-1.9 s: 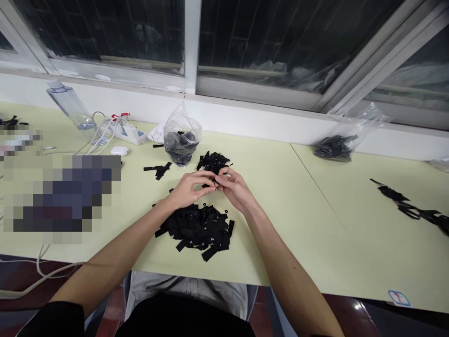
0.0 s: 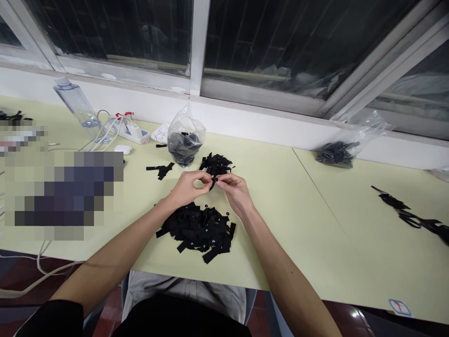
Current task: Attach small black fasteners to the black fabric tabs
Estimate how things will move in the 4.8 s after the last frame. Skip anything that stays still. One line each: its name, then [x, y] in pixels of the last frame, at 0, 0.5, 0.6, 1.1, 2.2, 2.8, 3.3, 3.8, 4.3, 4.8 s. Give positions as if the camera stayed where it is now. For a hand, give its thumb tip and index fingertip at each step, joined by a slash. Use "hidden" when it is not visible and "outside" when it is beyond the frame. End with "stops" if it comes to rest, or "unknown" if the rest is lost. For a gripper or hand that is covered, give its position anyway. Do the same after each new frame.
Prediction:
left hand: [212, 184]/[212, 186] [211, 187]/[214, 188] [211, 187]/[214, 188] [213, 182]/[213, 182] [213, 179]/[215, 177] [213, 180]/[216, 179] [213, 182]/[215, 183] [212, 183]/[215, 184] [211, 181]/[214, 178] [209, 178]/[212, 175]

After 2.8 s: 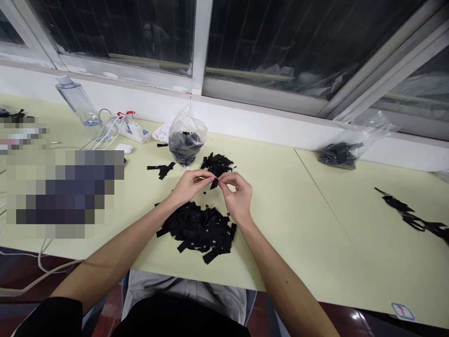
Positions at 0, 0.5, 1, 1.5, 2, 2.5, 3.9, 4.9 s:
black fabric tab: [215, 183] [214, 186] [214, 187] [214, 185] [208, 182] [223, 157] hidden hidden
left hand: [214, 180]/[217, 179] [214, 182]/[216, 183] [213, 184]/[216, 185] [212, 181]/[215, 178] [210, 178]/[213, 175] [203, 173]/[206, 168] [218, 190]/[217, 186] [209, 175]/[206, 175]
right hand: [222, 181]/[221, 183] [222, 184]/[215, 179] [221, 184]/[216, 179] [218, 180]/[216, 180] [215, 179]/[214, 176] [226, 151]/[220, 149] [219, 189]/[216, 193] [216, 194]/[214, 193]

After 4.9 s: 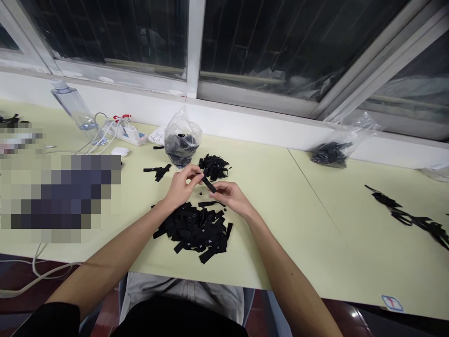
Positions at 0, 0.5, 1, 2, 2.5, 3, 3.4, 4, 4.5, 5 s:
left hand: [203, 176]/[201, 176] [209, 182]/[207, 181] [206, 181]/[210, 175] [209, 184]/[212, 182] [210, 183]/[212, 182] [211, 185]/[214, 182] [208, 183]/[214, 182] [210, 185]/[213, 184] [209, 185]/[214, 179] [210, 185]/[212, 184]
right hand: [211, 194]/[210, 193] [217, 182]/[215, 181] [218, 183]/[215, 182] [219, 183]/[219, 183] [214, 188]/[209, 182] [215, 187]/[210, 183] [216, 185]/[211, 183] [217, 187]/[211, 184] [215, 187]/[210, 185] [213, 186]/[210, 187]

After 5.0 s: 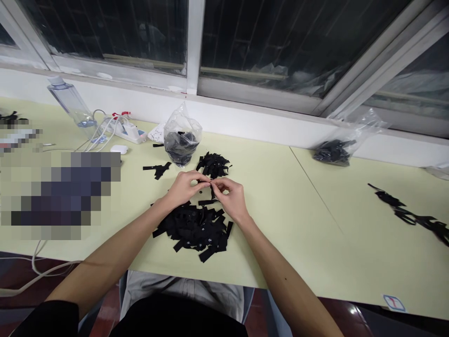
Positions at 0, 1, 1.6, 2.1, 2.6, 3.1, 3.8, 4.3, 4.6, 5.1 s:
black fabric tab: [212, 189] [212, 174] [210, 178] [211, 181] [209, 185] [210, 183] [211, 184] [211, 183] [208, 188] [211, 185]
left hand: [210, 184]/[212, 183] [202, 170]/[207, 169] [209, 178]/[208, 180] [209, 178]/[207, 178] [209, 179]/[209, 179] [208, 182]/[210, 182] stops
right hand: [214, 185]/[210, 185] [221, 177]/[218, 179] [216, 180]/[214, 180] [218, 182]/[216, 178] [213, 186]/[209, 182] [213, 186]/[209, 184] [212, 187]/[210, 187] [213, 184]/[213, 184] [213, 183]/[212, 184] [213, 186]/[208, 185]

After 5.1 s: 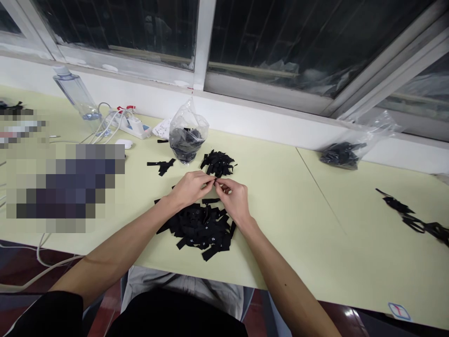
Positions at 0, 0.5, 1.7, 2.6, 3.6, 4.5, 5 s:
right hand: [218, 185]/[213, 184] [219, 184]/[213, 186] [222, 184]/[219, 186] [222, 190]/[220, 194] [217, 187]/[211, 186] [219, 185]/[217, 186] [219, 185]/[215, 179]

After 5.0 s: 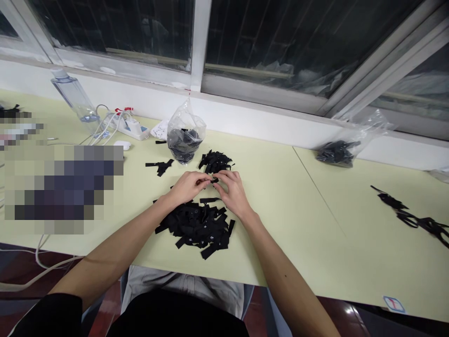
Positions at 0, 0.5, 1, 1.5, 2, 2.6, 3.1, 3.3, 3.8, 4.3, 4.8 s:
black fabric tab: [214, 181] [209, 175] [210, 177] [211, 177] [209, 176] [214, 178] [215, 180] [215, 181] [217, 178] [229, 174] [225, 175]
left hand: [210, 182]/[214, 182] [207, 177]/[209, 174] [205, 178]/[213, 178] [206, 180]/[218, 175] [206, 181]/[218, 171] [212, 185]/[222, 172] [215, 187]/[225, 173] [215, 187]/[225, 173] [215, 182]/[224, 169] [217, 187]/[214, 188] [215, 186]/[212, 186]
right hand: [217, 184]/[213, 178] [216, 186]/[215, 187] [217, 188]/[215, 191] [224, 180]/[222, 183] [223, 179]/[223, 178] [222, 180]/[222, 177] [219, 179]/[218, 178] [219, 178]/[221, 177] [222, 177]/[223, 179] [233, 174]/[234, 176] [228, 175]/[231, 178]

